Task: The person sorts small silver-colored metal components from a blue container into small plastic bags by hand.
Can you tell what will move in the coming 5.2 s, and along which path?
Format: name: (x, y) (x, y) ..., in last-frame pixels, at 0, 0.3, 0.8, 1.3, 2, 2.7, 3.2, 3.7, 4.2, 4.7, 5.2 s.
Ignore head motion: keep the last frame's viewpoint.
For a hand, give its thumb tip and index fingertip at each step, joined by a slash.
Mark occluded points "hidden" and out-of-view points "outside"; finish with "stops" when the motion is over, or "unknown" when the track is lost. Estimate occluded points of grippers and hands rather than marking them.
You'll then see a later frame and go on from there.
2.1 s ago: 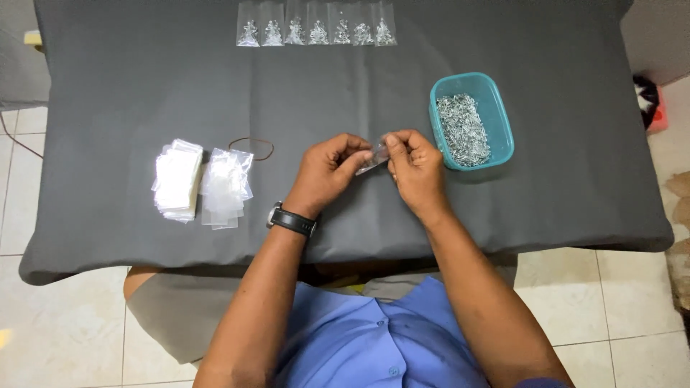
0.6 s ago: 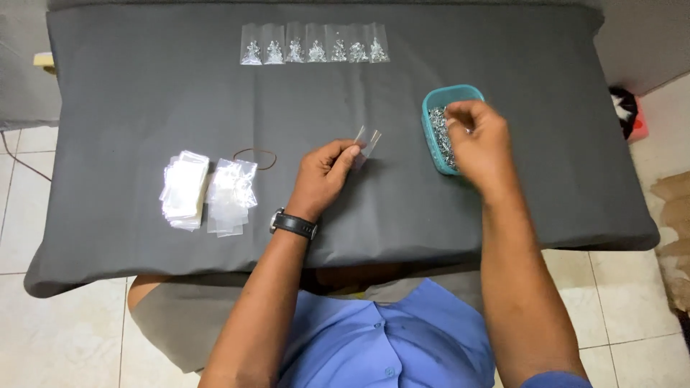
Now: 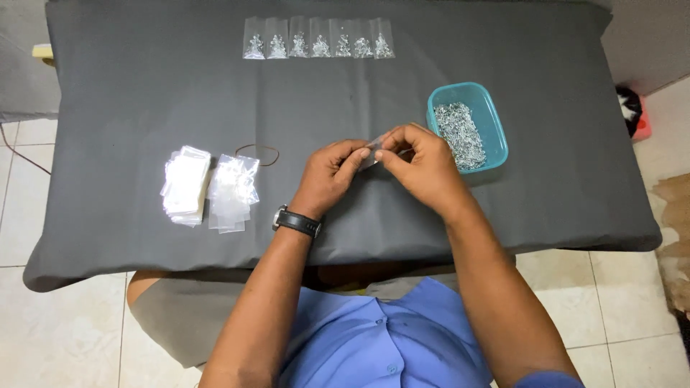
small clear plastic bag: (372, 152) (370, 166) (366, 167) (364, 152) (363, 145) (362, 140) (364, 147) (364, 142) (369, 148) (376, 145) (371, 149)
left hand: (366, 148)/(375, 146) (374, 157)/(381, 149) (376, 180)/(377, 148) (366, 165)/(363, 135) (366, 162)/(357, 132) (362, 161)/(354, 129) (370, 172)/(359, 129) (365, 166)/(355, 125) (363, 164)/(360, 133) (359, 162)/(360, 139) (351, 155)/(352, 137)
right hand: (383, 154)/(384, 146) (376, 172)/(370, 166) (373, 168)/(367, 176) (451, 133)/(453, 126) (457, 132)/(451, 126) (382, 124)/(378, 121) (379, 136)/(374, 126) (381, 132)/(377, 122) (387, 140)/(392, 131) (392, 140)/(396, 136) (391, 149)/(391, 149)

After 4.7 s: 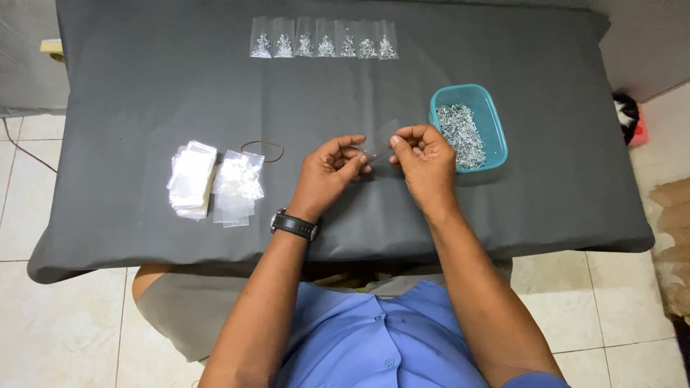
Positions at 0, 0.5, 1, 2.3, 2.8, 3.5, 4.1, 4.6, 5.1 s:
small clear plastic bag: (379, 143) (374, 147) (378, 146) (395, 152) (397, 146) (408, 150) (381, 152) (369, 177) (390, 178)
left hand: (363, 159)/(364, 137) (355, 153)/(357, 135) (359, 154)/(360, 129) (390, 137)/(385, 140) (397, 138)/(395, 130) (412, 135)/(396, 140) (362, 158)/(358, 136) (374, 163)/(373, 163) (392, 173)/(392, 179)
right hand: (396, 139)/(400, 135) (394, 147)/(394, 148) (397, 148)/(400, 149) (407, 146)/(401, 152) (411, 144)/(405, 152) (416, 143)/(402, 150) (423, 139)/(403, 142) (472, 111)/(464, 109) (399, 169)/(397, 163)

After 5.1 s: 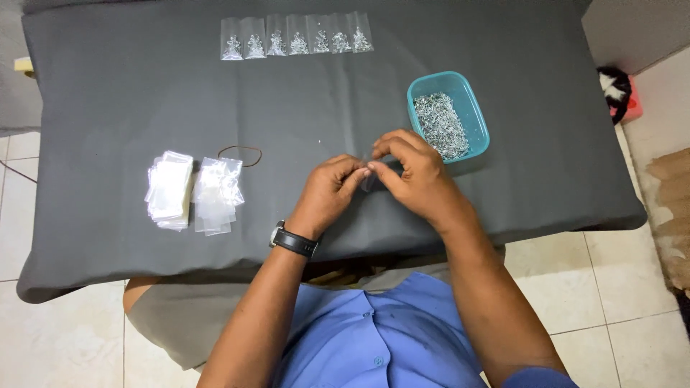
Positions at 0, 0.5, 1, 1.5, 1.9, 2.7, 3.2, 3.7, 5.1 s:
small clear plastic bag: (367, 175) (363, 172) (359, 171) (363, 163) (351, 143) (345, 141) (350, 138) (356, 140) (349, 150)
left hand: (368, 170)/(370, 175) (375, 184)/(371, 150) (371, 183)/(371, 145) (360, 174)/(364, 144) (355, 155)/(350, 125) (353, 148)/(343, 120) (356, 151)/(346, 125) (361, 157)/(351, 127) (363, 165)/(350, 127)
right hand: (373, 165)/(371, 159) (365, 174)/(361, 181) (356, 179)/(356, 187) (367, 163)/(361, 173) (419, 126)/(413, 116) (446, 116)/(443, 107) (431, 111)/(432, 98) (374, 124)/(372, 115) (363, 129)/(358, 120)

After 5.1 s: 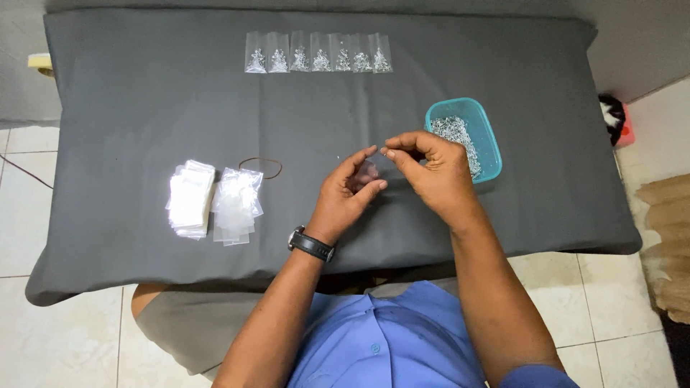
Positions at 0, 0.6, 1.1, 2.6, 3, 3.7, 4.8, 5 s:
small clear plastic bag: (370, 169) (375, 175) (371, 174) (384, 167) (383, 168) (373, 172) (383, 172) (381, 173)
left hand: (383, 184)/(371, 147) (386, 183)/(379, 162) (383, 184)/(378, 173) (372, 172)/(377, 173) (371, 171)/(378, 159) (364, 166)/(376, 161) (383, 183)/(387, 157) (385, 188)/(386, 153)
right hand: (389, 152)/(384, 143) (394, 161)/(385, 154) (430, 155)/(425, 148) (398, 157)/(394, 159) (389, 167)/(385, 167) (384, 172)/(381, 173) (383, 181)/(378, 181) (381, 177)/(374, 173)

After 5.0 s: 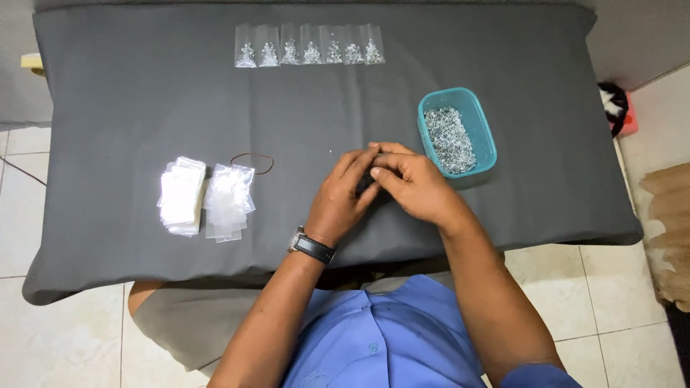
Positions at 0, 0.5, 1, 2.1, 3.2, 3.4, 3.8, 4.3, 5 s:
small clear plastic bag: (373, 167) (347, 149) (340, 145) (348, 148) (361, 150) stops
left hand: (378, 182)/(378, 146) (358, 157)/(347, 130) (351, 152)/(338, 126) (360, 155)/(349, 130) (369, 161)/(360, 134) stops
right hand: (373, 171)/(366, 167) (422, 256)/(409, 248) (467, 200)/(469, 208) (453, 133)/(451, 128) (404, 132)/(398, 127) (442, 132)/(441, 125) (447, 139)/(443, 131) (448, 132)/(450, 121) (437, 127)/(443, 117)

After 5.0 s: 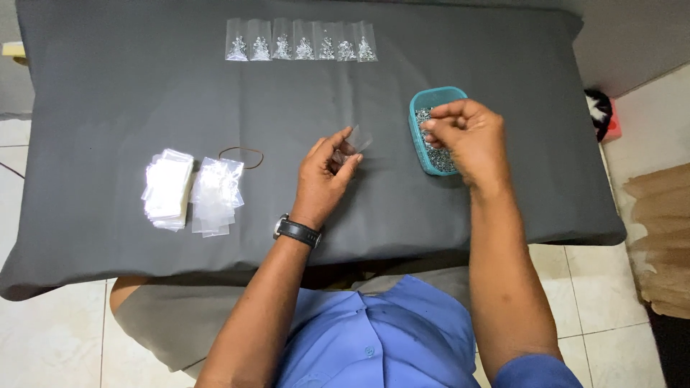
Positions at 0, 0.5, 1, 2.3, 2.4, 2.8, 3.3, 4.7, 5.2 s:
right hand: (428, 123)/(433, 113) (373, 128)/(375, 118) (370, 128)/(367, 120) (382, 132)/(383, 135) (375, 125)/(377, 127) (419, 118)/(417, 118) (431, 135)/(429, 130) (390, 121)/(390, 121) (367, 124)/(368, 125)

